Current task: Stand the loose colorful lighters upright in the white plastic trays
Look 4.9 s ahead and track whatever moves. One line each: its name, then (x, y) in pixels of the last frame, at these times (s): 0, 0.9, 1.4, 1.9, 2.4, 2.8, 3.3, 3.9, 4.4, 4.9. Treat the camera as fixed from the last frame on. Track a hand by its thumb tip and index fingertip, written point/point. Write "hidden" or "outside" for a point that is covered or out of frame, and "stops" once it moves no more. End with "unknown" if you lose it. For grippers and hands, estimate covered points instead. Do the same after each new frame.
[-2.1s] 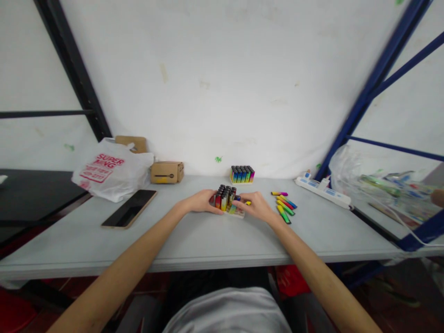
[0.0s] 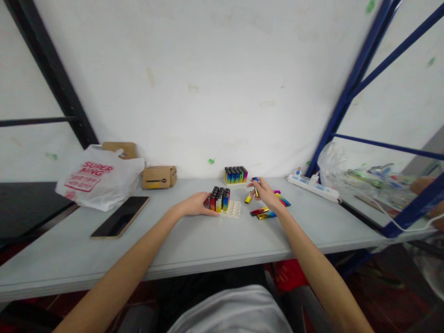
blue and gold lighter: (256, 187) (248, 191) (243, 193) (227, 203) (225, 204) stops
magenta and gold lighter: (276, 192) (276, 192) (276, 192) (276, 192) (276, 192) (269, 190) (263, 182) (259, 195) stops
green and gold lighter: (279, 205) (279, 205) (279, 205) (279, 205) (279, 205) (279, 205) (279, 205) (279, 205) (280, 206) (278, 194)
right hand: (253, 181)/(251, 182) (240, 190)/(246, 197) (239, 189)/(239, 196) (225, 202)/(230, 205) (226, 202)/(235, 205) (269, 191)/(265, 189) (258, 183)/(257, 179) (268, 179)/(268, 178) (282, 214)/(281, 214) (281, 195)/(281, 191)

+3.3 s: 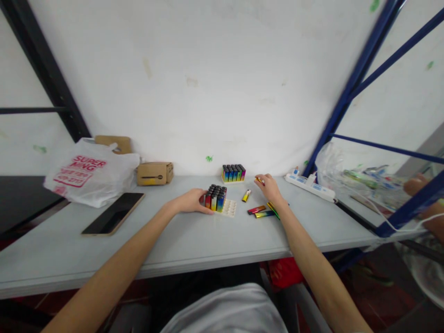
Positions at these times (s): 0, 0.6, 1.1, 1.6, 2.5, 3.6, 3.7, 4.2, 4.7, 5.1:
magenta and gold lighter: (261, 180) (257, 194) stops
green and gold lighter: (277, 204) (277, 204) (278, 205) (276, 193) (236, 190) (238, 188) (238, 187) (231, 193) stops
right hand: (256, 181)/(255, 178) (266, 178)/(266, 176) (279, 214)/(278, 213) (279, 194)/(279, 190) (235, 182)/(233, 182) (231, 186)/(235, 194) (232, 185)/(231, 190) (229, 190)/(235, 196) (227, 197)/(231, 199) (253, 184)/(252, 183)

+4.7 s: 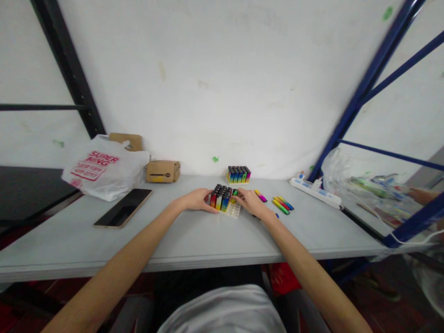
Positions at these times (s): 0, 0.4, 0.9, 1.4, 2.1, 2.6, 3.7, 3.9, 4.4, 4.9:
magenta and gold lighter: (261, 196) (260, 194) (261, 181) (254, 186) (249, 190) (244, 191) (234, 196) stops
right hand: (232, 198)/(236, 200) (258, 186)/(257, 185) (257, 179)/(256, 180) (253, 177)/(252, 187) (243, 189)/(248, 196) (238, 190)/(241, 197) (247, 188)/(253, 196) (268, 190)/(271, 192) (277, 201)/(279, 202) (280, 195)/(280, 196)

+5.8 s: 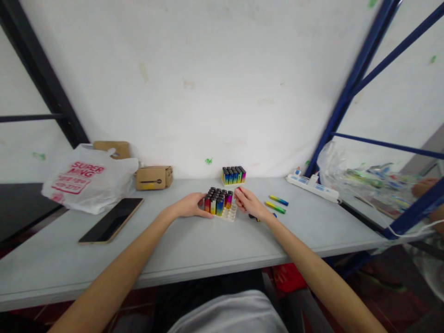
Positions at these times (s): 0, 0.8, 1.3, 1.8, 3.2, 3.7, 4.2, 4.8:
red and gold lighter: (240, 195) (245, 194) (240, 200) (231, 202) stops
blue and gold lighter: (279, 201) (279, 201) (279, 201) (279, 201) (266, 172) (244, 191) stops
right hand: (236, 191)/(238, 199) (237, 190)/(243, 200) (235, 194)/(238, 201) (228, 204)/(230, 206) (265, 166)/(263, 171) (236, 187)/(245, 197) (237, 188)/(238, 192) (240, 188)/(242, 194)

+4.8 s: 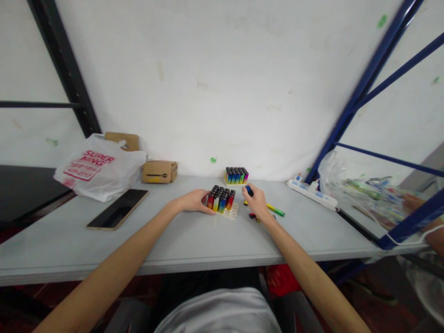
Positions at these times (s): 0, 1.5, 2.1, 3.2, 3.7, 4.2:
blue and gold lighter: (249, 191) (229, 203) stops
green and gold lighter: (275, 210) (275, 210) (275, 208) (249, 190) (243, 196) (236, 201)
right hand: (243, 188)/(244, 195) (226, 203)/(237, 208) (275, 210)/(276, 209) (243, 186)/(247, 197) unknown

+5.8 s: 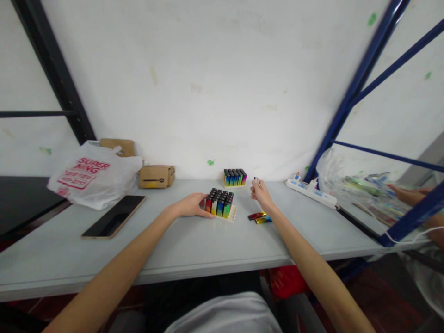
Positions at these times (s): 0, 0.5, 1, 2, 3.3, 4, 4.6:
silver and gold lighter: (255, 185) (249, 186) (238, 198) (236, 201) stops
red and gold lighter: (257, 216) (257, 216) (257, 216) (257, 216) (252, 192) (248, 194) (244, 203)
right hand: (250, 180)/(252, 185) (244, 184)/(250, 197) (236, 190)/(238, 200) (258, 214)/(255, 208) (242, 188)/(248, 198) (243, 193)/(243, 198) (237, 202)/(239, 207)

